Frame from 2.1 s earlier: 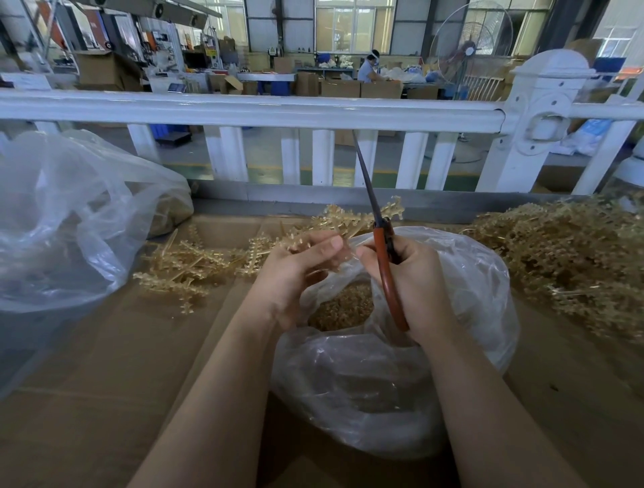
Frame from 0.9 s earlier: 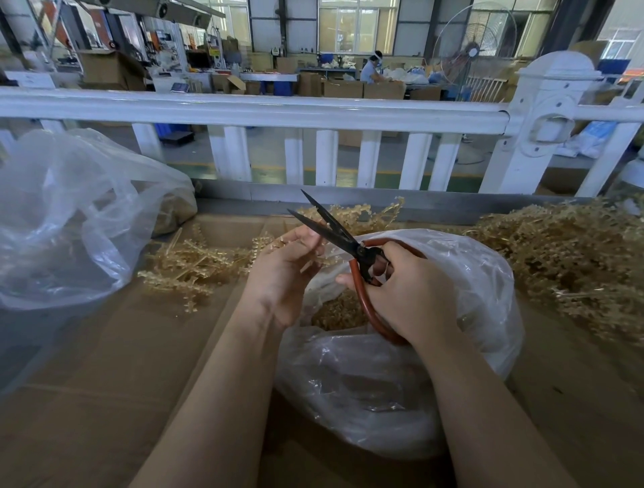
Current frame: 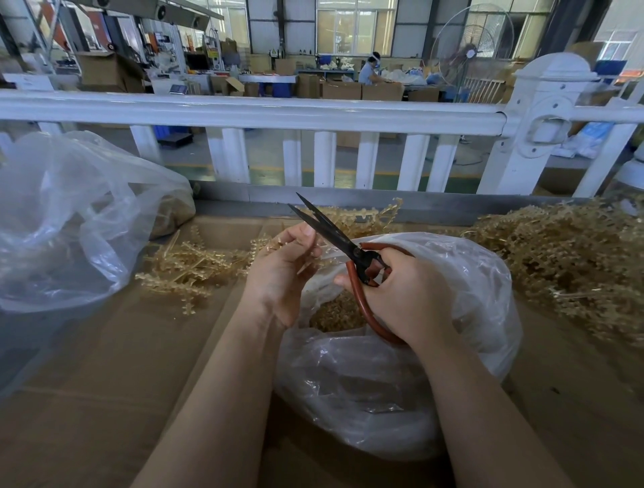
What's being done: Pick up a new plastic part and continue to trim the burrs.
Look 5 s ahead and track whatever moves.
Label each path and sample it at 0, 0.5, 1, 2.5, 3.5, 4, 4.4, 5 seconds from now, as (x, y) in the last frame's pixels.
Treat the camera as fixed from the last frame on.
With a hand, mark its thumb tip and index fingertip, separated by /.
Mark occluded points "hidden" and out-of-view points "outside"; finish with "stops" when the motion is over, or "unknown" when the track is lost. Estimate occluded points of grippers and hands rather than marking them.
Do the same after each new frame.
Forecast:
red-handled scissors: (359, 258) (367, 248) (381, 235) (358, 256) (358, 255) (382, 235) (385, 229) (410, 222)
gold plastic sprig: (320, 247) (335, 247) (344, 250) (328, 251) (330, 237) (333, 241) (338, 241) (351, 226)
left hand: (319, 234)/(313, 233) (330, 242)/(331, 246) (344, 242)/(340, 240) (311, 228)/(317, 229) (311, 227)/(318, 228) (301, 228)/(308, 235) (310, 229)/(315, 237) (334, 214)/(337, 233)
right hand: (337, 271)/(363, 271) (348, 257)/(355, 263) (355, 254)/(359, 254) (333, 274)/(357, 267) (333, 275)/(359, 278) (357, 248)/(360, 264) (357, 252)/(358, 253) (377, 244)/(374, 248)

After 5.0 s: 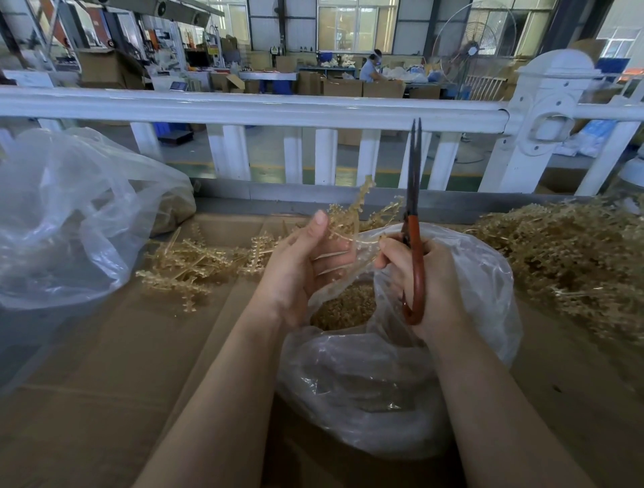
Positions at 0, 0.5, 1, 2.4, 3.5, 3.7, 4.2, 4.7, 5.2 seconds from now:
red-handled scissors: (412, 219) (430, 216) (406, 223) (362, 255) (363, 255) (364, 254) (364, 255) (377, 236) (378, 234)
gold plastic sprig: (352, 223) (369, 220) (360, 229) (310, 218) (300, 216) (301, 215) (303, 216) (335, 232) (342, 232)
left hand: (335, 211)/(338, 231) (366, 266)/(366, 259) (365, 259)/(361, 252) (322, 236)/(328, 228) (319, 233)/(321, 227) (319, 237)/(324, 235) (320, 238)/(324, 231) (350, 256)/(350, 253) (350, 246)/(347, 250)
right hand: (378, 242)/(376, 246) (388, 232)/(391, 249) (372, 242)/(372, 256) (340, 275)/(363, 258) (338, 273)/(365, 271) (343, 272)/(369, 267) (343, 272)/(369, 273) (351, 252)/(357, 258) (359, 253)/(363, 252)

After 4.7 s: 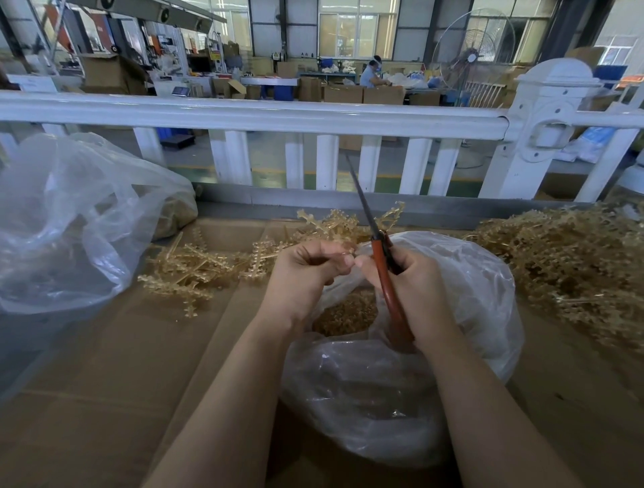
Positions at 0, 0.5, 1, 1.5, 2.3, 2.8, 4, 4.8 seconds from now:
red-handled scissors: (379, 241) (381, 240) (364, 257) (364, 258) (366, 260) (366, 261) (379, 240) (365, 254)
gold plastic sprig: (337, 237) (344, 238) (317, 222) (314, 225) (313, 227) (315, 228) (344, 245) (328, 242)
left hand: (352, 262)/(352, 258) (352, 251)/(349, 255) (324, 237)/(333, 240) (322, 238)/(328, 240) (318, 236)/(318, 245) (322, 237)/(325, 243) (352, 262)/(347, 262) (333, 239)/(334, 241)
right hand: (353, 257)/(359, 263) (361, 258)/(365, 257) (341, 278)/(365, 265) (343, 276)/(370, 273) (342, 278)/(368, 274) (343, 279)/(372, 280) (357, 260)/(364, 259) (335, 276)/(358, 260)

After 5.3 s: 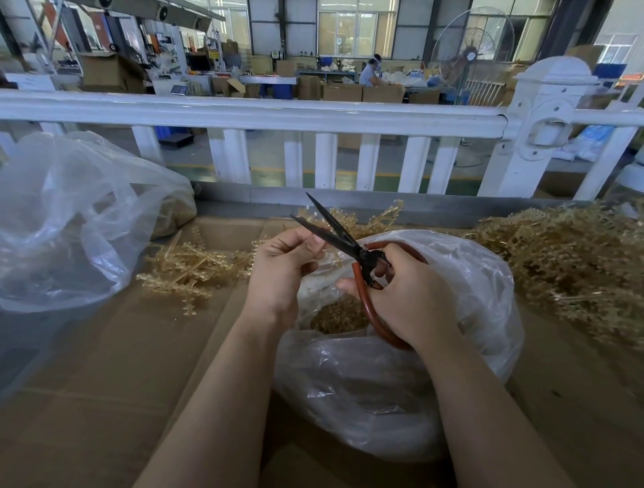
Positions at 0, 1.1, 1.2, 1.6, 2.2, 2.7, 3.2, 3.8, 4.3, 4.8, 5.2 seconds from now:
red-handled scissors: (363, 258) (362, 259) (363, 259) (365, 258) (365, 259) (365, 258) (364, 257) (365, 257) (376, 243) (409, 224) (415, 222)
gold plastic sprig: (328, 248) (329, 247) (329, 247) (332, 246) (325, 240) (331, 242) (333, 245) (334, 246) (336, 245) (342, 248) (335, 219)
left hand: (324, 240)/(332, 243) (331, 239)/(334, 242) (333, 241)/(337, 243) (333, 242)/(331, 244) (319, 235)/(319, 237) (323, 240)/(328, 244) (327, 243)/(332, 244) (323, 240)/(329, 241) (321, 235)/(325, 232) (326, 250)/(339, 267) (322, 236)/(338, 237)
right hand: (342, 281)/(368, 270) (341, 279)/(367, 276) (341, 279)/(367, 274) (343, 278)/(370, 275) (341, 276)/(368, 276) (340, 276)/(367, 271) (341, 276)/(366, 272) (340, 276)/(369, 277) (351, 260)/(360, 262) (371, 254)/(378, 252) (383, 244)/(382, 243)

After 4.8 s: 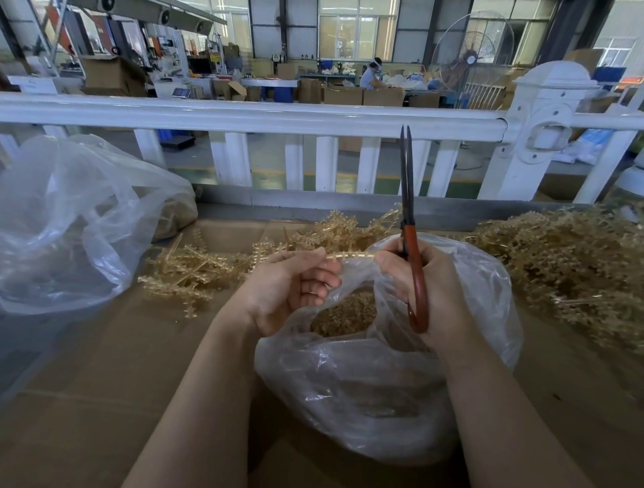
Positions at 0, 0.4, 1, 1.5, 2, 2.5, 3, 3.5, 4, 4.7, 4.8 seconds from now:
red-handled scissors: (409, 227) (415, 226) (372, 249) (362, 259) (362, 259) (362, 259) (365, 258) (365, 259) (364, 257) (388, 235) (388, 235)
gold plastic sprig: (342, 252) (335, 223) (312, 221) (306, 218) (302, 219) (302, 219) (300, 212) (304, 213) (302, 215) (341, 234) (340, 235)
left hand: (326, 253)/(339, 271) (322, 240)/(338, 241) (320, 228)/(327, 229) (315, 231)/(327, 232) (315, 231)/(326, 233) (315, 231)/(324, 230) (316, 232)/(327, 233) (322, 235)/(330, 235) (320, 233)/(330, 235) (359, 260)/(362, 255) (358, 258)/(362, 259)
right hand: (371, 258)/(378, 256) (383, 248)/(382, 247) (347, 265)/(364, 268) (341, 283)/(362, 265) (338, 281)/(360, 265) (338, 281)/(366, 276) (342, 282)/(372, 274) (341, 279)/(369, 274) (340, 279)/(364, 277) (360, 257)/(359, 261) (361, 258)/(359, 261)

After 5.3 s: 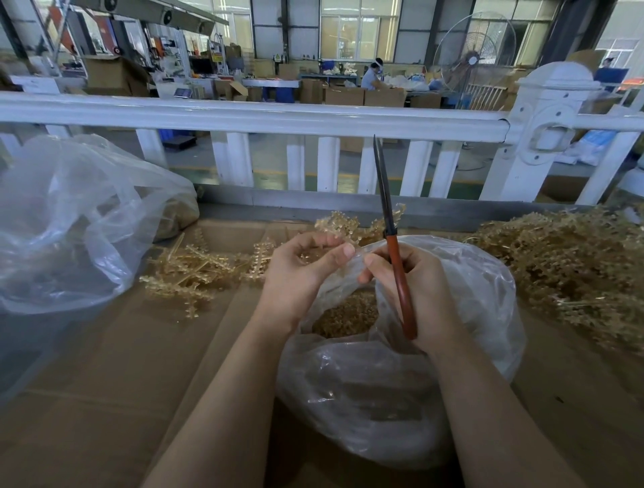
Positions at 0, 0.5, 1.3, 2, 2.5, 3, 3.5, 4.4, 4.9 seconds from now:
red-handled scissors: (391, 236) (378, 247) (365, 266) stops
gold plastic sprig: (340, 239) (323, 239) (307, 237) (310, 240) (312, 241) (317, 244) (324, 244) (322, 248) (324, 250)
left hand: (358, 247)/(342, 243) (341, 243)/(341, 246) (322, 246)/(327, 247) (327, 253)/(334, 249) (332, 256)/(333, 259) (330, 263)/(337, 261) (319, 240)/(326, 239) (318, 250)/(326, 244) (323, 249)/(330, 245)
right hand: (366, 258)/(364, 259) (351, 264)/(365, 268) (344, 286)/(366, 274) (343, 285)/(372, 281) (342, 284)/(367, 276) (344, 284)/(369, 282) (344, 283)/(368, 278) (343, 284)/(367, 272) (344, 286)/(371, 278)

